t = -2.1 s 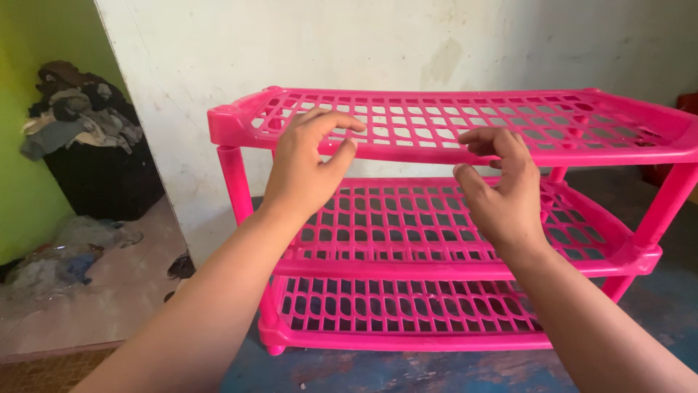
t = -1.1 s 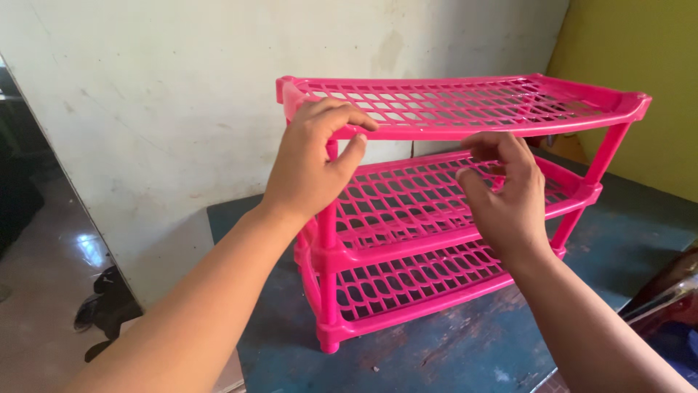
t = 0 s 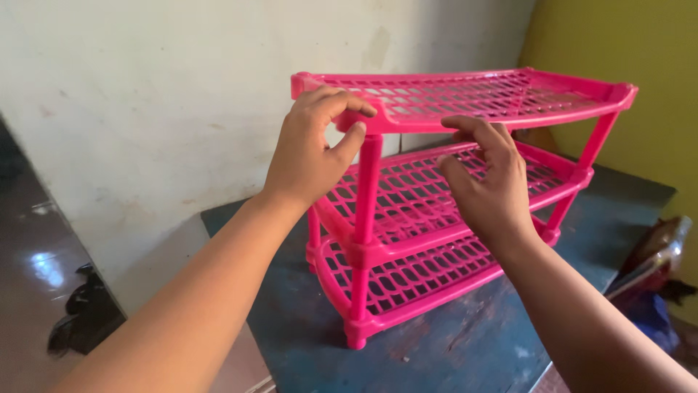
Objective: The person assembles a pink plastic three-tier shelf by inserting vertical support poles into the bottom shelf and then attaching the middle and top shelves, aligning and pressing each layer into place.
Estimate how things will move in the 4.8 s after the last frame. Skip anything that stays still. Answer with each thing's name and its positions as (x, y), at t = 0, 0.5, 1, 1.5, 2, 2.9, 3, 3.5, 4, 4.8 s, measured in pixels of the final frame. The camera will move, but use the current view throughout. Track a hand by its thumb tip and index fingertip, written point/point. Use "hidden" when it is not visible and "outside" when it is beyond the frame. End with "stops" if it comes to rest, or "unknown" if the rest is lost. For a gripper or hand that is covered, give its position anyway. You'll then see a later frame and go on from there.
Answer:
pink plastic lattice shelf tray: (458, 99) (458, 99) (458, 99) (458, 99) (463, 97) (494, 101) (504, 101) (508, 102) (515, 104) (521, 103)
pink plastic support pole: (307, 143) (307, 143) (307, 143) (307, 143) (307, 143) (307, 143) (307, 143) (307, 143) (307, 131) (319, 133)
left hand: (360, 127)/(368, 115) (333, 119)/(341, 106) (327, 113)/(335, 98) (285, 85)/(292, 76) (287, 78)/(289, 60) (331, 94)/(328, 73) (331, 90)/(340, 84) (320, 69)/(352, 79) (326, 76)/(361, 67) (345, 62)/(369, 61)
right hand: (446, 161)/(449, 122) (418, 164)/(430, 120) (403, 141)/(415, 100) (378, 112)/(388, 85) (368, 125)/(371, 104) (317, 168)/(324, 156) (320, 165)/(330, 153) (329, 129)/(357, 125) (332, 115)/(339, 118) (329, 123)/(337, 135)

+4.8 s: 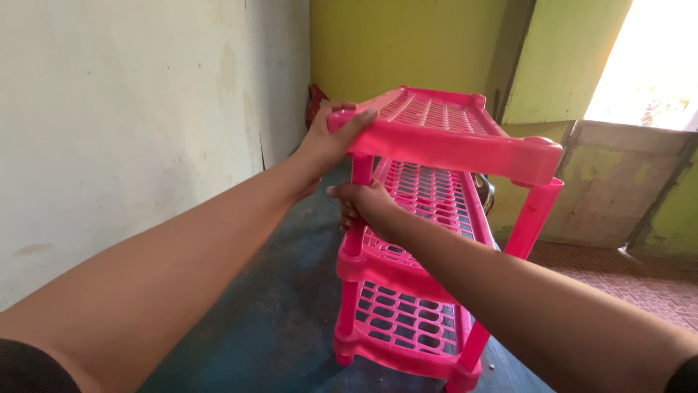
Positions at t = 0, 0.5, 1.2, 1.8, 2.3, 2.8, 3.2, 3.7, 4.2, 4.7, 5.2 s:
pink plastic support pole: (358, 205) (357, 201) (353, 204) (353, 204) (349, 206) (352, 205) (349, 203) stops
left hand: (373, 114)/(355, 107) (373, 106)/(355, 103) (367, 104)/(351, 103) (369, 104)/(354, 103) (369, 103)/(359, 106) (349, 110)/(363, 123) (346, 115)/(351, 162) (338, 114)/(332, 163) (344, 115)/(347, 136) (378, 41)/(353, 65) (383, 58)/(357, 76)
right hand: (329, 189)/(352, 199) (331, 187)/(346, 198) (524, 134)/(483, 127) (382, 178)/(384, 163) (351, 166)/(340, 166) (374, 115)/(335, 157) (359, 114)/(338, 156) (356, 120)/(337, 167) (359, 121)/(340, 159) (360, 120)/(344, 169) (358, 125)/(341, 168)

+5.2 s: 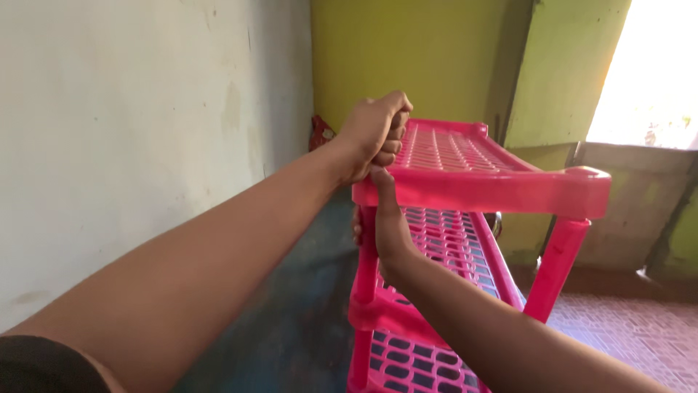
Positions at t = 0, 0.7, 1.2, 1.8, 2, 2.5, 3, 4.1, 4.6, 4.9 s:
left hand: (405, 102)/(379, 121) (362, 158)/(355, 205) (357, 159)/(365, 209) (353, 156)/(352, 205) (367, 159)/(368, 203) (370, 156)/(363, 196) (378, 155)/(386, 168) (363, 169)/(379, 175) (371, 154)/(375, 182) (366, 161)/(375, 175)
right hand: (380, 171)/(359, 215) (379, 161)/(359, 198) (374, 165)/(353, 207) (375, 165)/(349, 202) (398, 159)/(361, 196) (384, 163)/(355, 199) (388, 166)/(361, 182) (386, 166)/(359, 178) (384, 161)/(359, 173) (378, 168)/(357, 177)

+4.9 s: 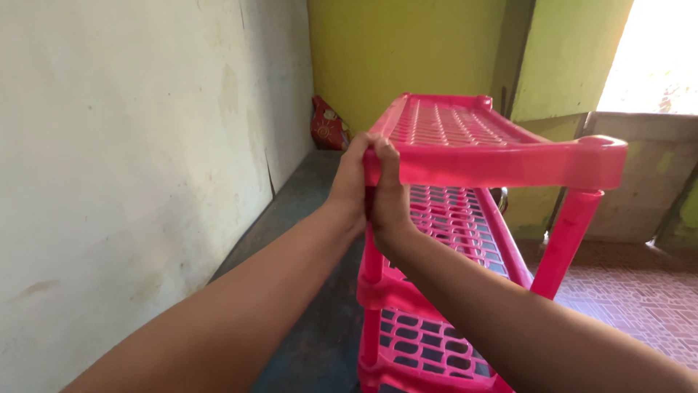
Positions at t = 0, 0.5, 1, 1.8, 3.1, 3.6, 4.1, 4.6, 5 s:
pink plastic lattice shelf tray: (464, 132) (464, 129) (469, 131) (468, 129) (465, 134) (466, 132) (495, 133) (576, 149) (584, 141)
pink plastic support pole: (373, 242) (377, 231) (378, 233) (371, 239) (368, 244) (372, 237) (407, 236) stops
left hand: (373, 134)/(383, 149) (394, 131)/(402, 142) (387, 129)/(397, 142) (364, 140)/(384, 152) (368, 136)/(386, 151) (376, 133)/(382, 169) (398, 139)/(405, 155) (583, 148)/(549, 120) (655, 204)/(603, 131)
right hand: (387, 142)/(365, 152) (401, 132)/(373, 148) (402, 135)/(375, 142) (386, 141)/(363, 146) (385, 142)/(356, 163) (387, 142)/(356, 174) (435, 177)/(402, 192) (548, 230)/(521, 222) (638, 192)/(598, 204)

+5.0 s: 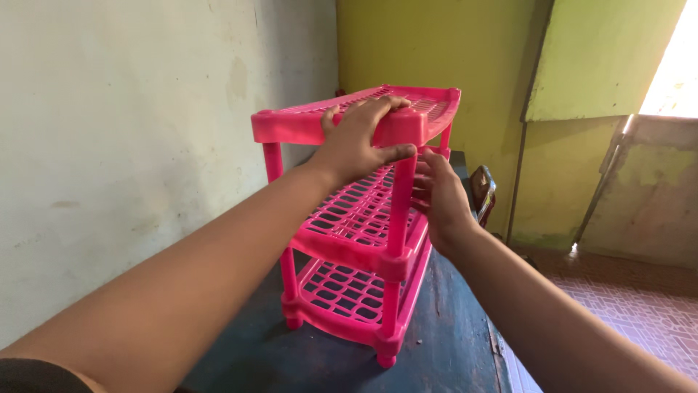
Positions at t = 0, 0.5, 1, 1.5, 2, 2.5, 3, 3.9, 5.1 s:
pink plastic support pole: (400, 205) (398, 207) (403, 214) (401, 215) (404, 218) (398, 216) (398, 218) (392, 223) (396, 214)
left hand: (416, 156)/(401, 105) (407, 161)/(408, 103) (407, 175)/(414, 119) (402, 124)/(395, 176) (410, 124)/(404, 178) (408, 180)/(380, 130) (406, 204)/(399, 129) (429, 174)/(395, 133) (419, 160)/(390, 127)
right hand: (431, 153)/(410, 163) (421, 153)/(394, 160) (443, 142)/(396, 160) (421, 114)/(392, 166) (426, 126)/(402, 164) (416, 120)/(380, 161) (416, 129)/(393, 156) (413, 133)/(386, 138) (415, 123)/(381, 144)

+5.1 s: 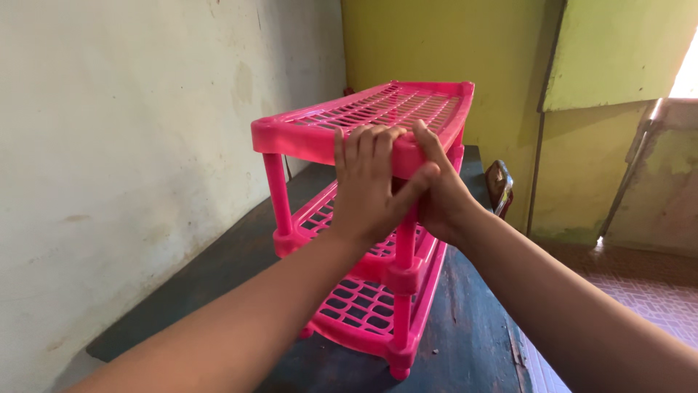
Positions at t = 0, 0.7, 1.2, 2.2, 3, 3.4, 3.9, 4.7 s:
pink plastic lattice shelf tray: (378, 114) (383, 109) (384, 111) (374, 109) (368, 110) (373, 110) (383, 107) (362, 112)
left hand: (431, 169)/(397, 131) (438, 174)/(398, 132) (447, 162)/(419, 126) (446, 221)/(401, 127) (465, 176)/(409, 105) (459, 182)/(401, 134) (432, 178)/(386, 124) (414, 176)/(384, 130)
right hand: (426, 126)/(389, 150) (419, 132)/(391, 147) (424, 127)/(396, 137) (414, 124)/(389, 145) (426, 123)/(384, 146) (430, 133)/(398, 140) (426, 125)/(395, 146) (420, 136)/(392, 153)

